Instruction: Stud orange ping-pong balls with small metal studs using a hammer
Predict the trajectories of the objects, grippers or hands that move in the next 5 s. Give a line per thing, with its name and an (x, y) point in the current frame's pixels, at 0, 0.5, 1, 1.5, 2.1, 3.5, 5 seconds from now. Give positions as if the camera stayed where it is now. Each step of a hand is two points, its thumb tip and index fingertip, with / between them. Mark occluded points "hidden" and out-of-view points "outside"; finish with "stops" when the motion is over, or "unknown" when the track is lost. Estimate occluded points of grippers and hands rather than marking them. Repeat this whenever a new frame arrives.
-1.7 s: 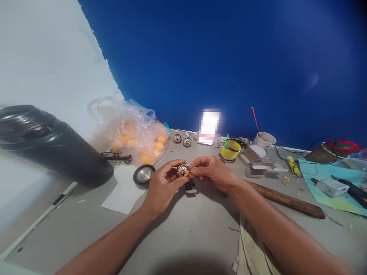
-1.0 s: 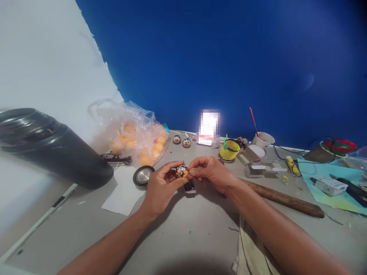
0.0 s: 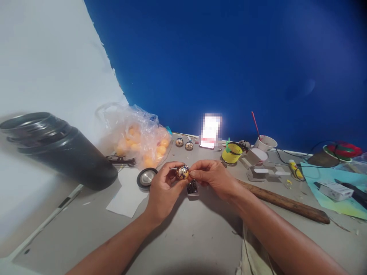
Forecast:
studded orange ping-pong ball: (183, 173) (183, 173) (184, 174) (183, 173) (183, 174) (184, 175) (185, 182)
left hand: (190, 177)/(182, 166) (191, 177)/(182, 168) (191, 178)/(183, 168) (190, 178)/(183, 168) (190, 179)/(183, 168) (191, 182)/(184, 171) (189, 183)/(190, 175)
right hand: (188, 174)/(189, 175) (188, 174)/(190, 176) (188, 175)/(190, 176) (189, 175)/(190, 177) (189, 176)/(191, 177) (190, 177)/(191, 179) (205, 175)/(209, 179)

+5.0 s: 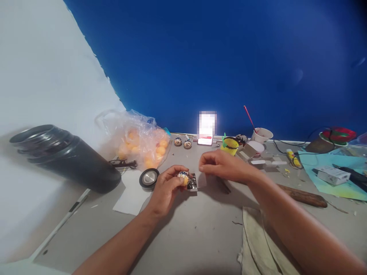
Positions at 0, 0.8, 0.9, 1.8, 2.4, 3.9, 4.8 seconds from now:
studded orange ping-pong ball: (183, 179) (182, 173) (183, 172) (181, 171) (180, 171) stops
wooden-handled claw hammer: (281, 190) (256, 178) (249, 176) (259, 181) (264, 183) stops
left hand: (186, 179)/(188, 172) (190, 176)/(184, 164) (189, 175)/(183, 165) (187, 175)/(182, 166) (183, 178)/(181, 164) stops
right hand: (202, 170)/(206, 173) (229, 170)/(229, 170) (212, 153)/(205, 156) unknown

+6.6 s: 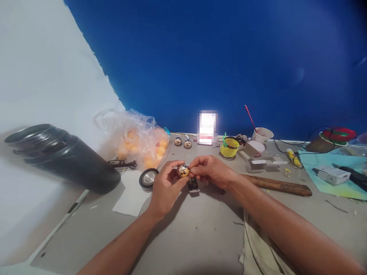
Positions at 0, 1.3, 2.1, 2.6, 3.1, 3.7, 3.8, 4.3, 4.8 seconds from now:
wooden-handled claw hammer: (260, 183) (260, 183) (260, 183) (271, 184) (253, 175) (261, 174) (259, 173) (273, 177) (277, 186)
left hand: (188, 176)/(184, 163) (188, 176)/(183, 167) (193, 177)/(186, 165) (186, 170)/(186, 163) (190, 177)/(183, 163) (192, 180)/(188, 170) (193, 180)/(188, 171) (189, 177)/(183, 161) (187, 169)/(183, 165)
right hand: (189, 171)/(190, 170) (188, 174)/(190, 173) (196, 159)/(200, 164) (226, 183)/(225, 174) (213, 153)/(209, 158) (200, 166)/(196, 165) (201, 164)/(196, 163) (223, 168)/(221, 165) (223, 172)/(220, 169)

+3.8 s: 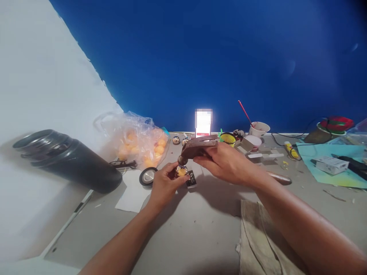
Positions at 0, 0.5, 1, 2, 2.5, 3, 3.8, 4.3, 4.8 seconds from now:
wooden-handled claw hammer: (247, 166) (265, 170) (271, 179) (258, 176) stops
left hand: (189, 176)/(185, 169) (185, 174)/(180, 160) (183, 166)/(180, 164) unknown
right hand: (194, 161)/(191, 160) (219, 164)/(217, 161) (219, 169)/(217, 166) (188, 179)/(188, 178) (188, 181)/(188, 180) (188, 181)/(188, 180) (188, 181)/(189, 182) (188, 176)/(188, 179) (188, 175)/(187, 175)

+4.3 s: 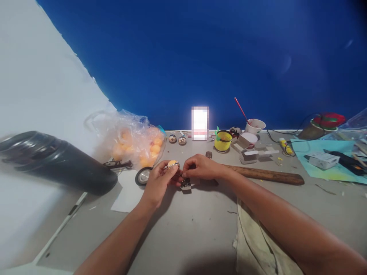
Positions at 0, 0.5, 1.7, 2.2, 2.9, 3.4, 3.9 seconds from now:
left hand: (180, 165)/(178, 166) (181, 166)/(179, 167) (184, 172)/(179, 168) stops
right hand: (185, 175)/(185, 177) (185, 174)/(184, 173) (188, 168)/(188, 166) (184, 167)/(185, 164) (183, 165)/(185, 165) (179, 168)/(182, 167) (180, 169)/(182, 168)

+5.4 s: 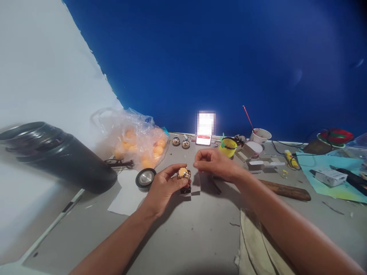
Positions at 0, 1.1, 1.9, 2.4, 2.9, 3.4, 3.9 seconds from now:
studded orange ping-pong ball: (183, 174) (179, 173) (181, 172) (183, 175) (180, 172) (175, 170) (178, 174)
wooden-handled claw hammer: (267, 186) (241, 177) (241, 170) (250, 173) (252, 173) (267, 185) (267, 188)
left hand: (190, 178)/(186, 166) (187, 178)/(183, 163) (190, 180)/(185, 173) (190, 182)/(185, 171) (188, 180)/(183, 166) (182, 176)/(180, 164) (186, 180)/(182, 168)
right hand: (193, 167)/(197, 168) (210, 156)/(212, 162) (199, 163)/(189, 160) (201, 165)/(193, 164) (218, 169)/(216, 168) (221, 180)/(219, 173) (208, 172)/(207, 171)

